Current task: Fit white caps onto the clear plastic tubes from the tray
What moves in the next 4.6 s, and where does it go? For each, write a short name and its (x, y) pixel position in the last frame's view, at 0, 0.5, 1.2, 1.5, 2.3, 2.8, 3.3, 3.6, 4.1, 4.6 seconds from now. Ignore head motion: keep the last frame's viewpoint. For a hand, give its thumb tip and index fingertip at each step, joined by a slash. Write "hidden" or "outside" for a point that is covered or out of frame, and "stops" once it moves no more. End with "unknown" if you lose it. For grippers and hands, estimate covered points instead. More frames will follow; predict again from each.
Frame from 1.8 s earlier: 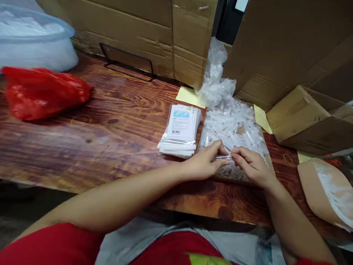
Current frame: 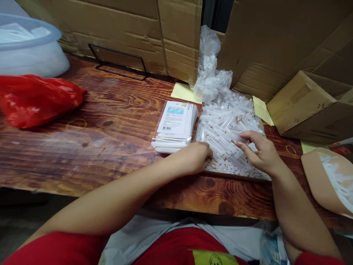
clear plastic tube: (247, 145) (246, 147) (240, 145) (229, 142) (228, 146) hidden hidden hidden hidden hidden
clear plastic tube: hidden hidden hidden hidden hidden hidden (225, 104) (233, 133) (228, 152) (227, 152)
left hand: (207, 161)/(213, 163) (220, 159)/(220, 157) (225, 150)/(225, 144) (222, 134)/(211, 136) (228, 139)/(226, 142) (222, 143)/(228, 139) (217, 146)/(217, 143) (220, 146)/(215, 145) (224, 156)/(221, 153) (228, 156)/(222, 154)
right hand: (239, 144)/(237, 139) (239, 148)/(237, 148) (239, 147)/(232, 145) (238, 144)/(224, 148) (236, 145)/(226, 152) (223, 108)/(219, 108) (222, 108)/(220, 104) (235, 136)/(236, 130) (235, 147)/(237, 158) (235, 149)/(234, 155)

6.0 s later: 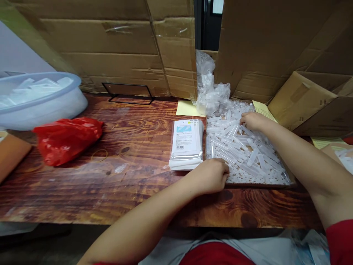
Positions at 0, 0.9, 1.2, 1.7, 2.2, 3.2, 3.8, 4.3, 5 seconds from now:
clear plastic tube: hidden hidden (268, 123) (266, 157) (267, 162) (242, 150) (249, 159) (240, 162) (238, 162)
left hand: (226, 176)/(227, 180) (224, 177)/(226, 180) (234, 167)/(235, 166) (242, 155)/(239, 152) (249, 161)/(242, 159) (233, 141)/(233, 145) (243, 157)/(243, 169) (235, 157)/(231, 161) (229, 159)/(230, 158)
right hand: (247, 124)/(241, 126) (242, 121)/(239, 118) (253, 128)/(262, 126) (264, 158)/(268, 154) (267, 160)/(270, 163) (251, 162)/(240, 161) (259, 152)/(252, 145) (244, 169)/(238, 152) (244, 164)/(247, 173)

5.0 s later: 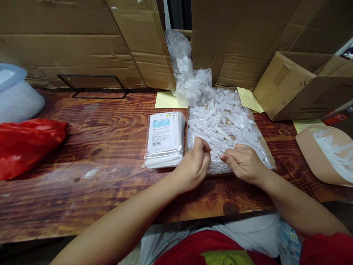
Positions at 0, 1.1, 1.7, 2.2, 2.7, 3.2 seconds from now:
clear plastic tube: (216, 156) (215, 158) (254, 122) hidden hidden hidden
left hand: (207, 153)/(207, 153) (207, 154)/(207, 154) (207, 159)/(205, 160) (200, 164)/(200, 166) (200, 163)/(202, 164) (200, 163)/(202, 164)
right hand: (221, 158)/(227, 166) (218, 163)/(223, 168) (253, 124)/(254, 134) (230, 120)/(228, 122) (230, 123)/(225, 127) (234, 124)/(226, 127)

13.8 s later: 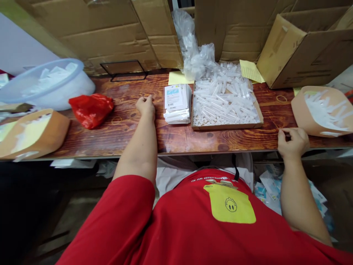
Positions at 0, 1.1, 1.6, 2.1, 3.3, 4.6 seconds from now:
right hand: (280, 131)/(279, 132) (281, 132)/(278, 133) (281, 132)/(278, 133) (279, 129)/(278, 131) (216, 118)/(211, 123) (215, 91)/(214, 91)

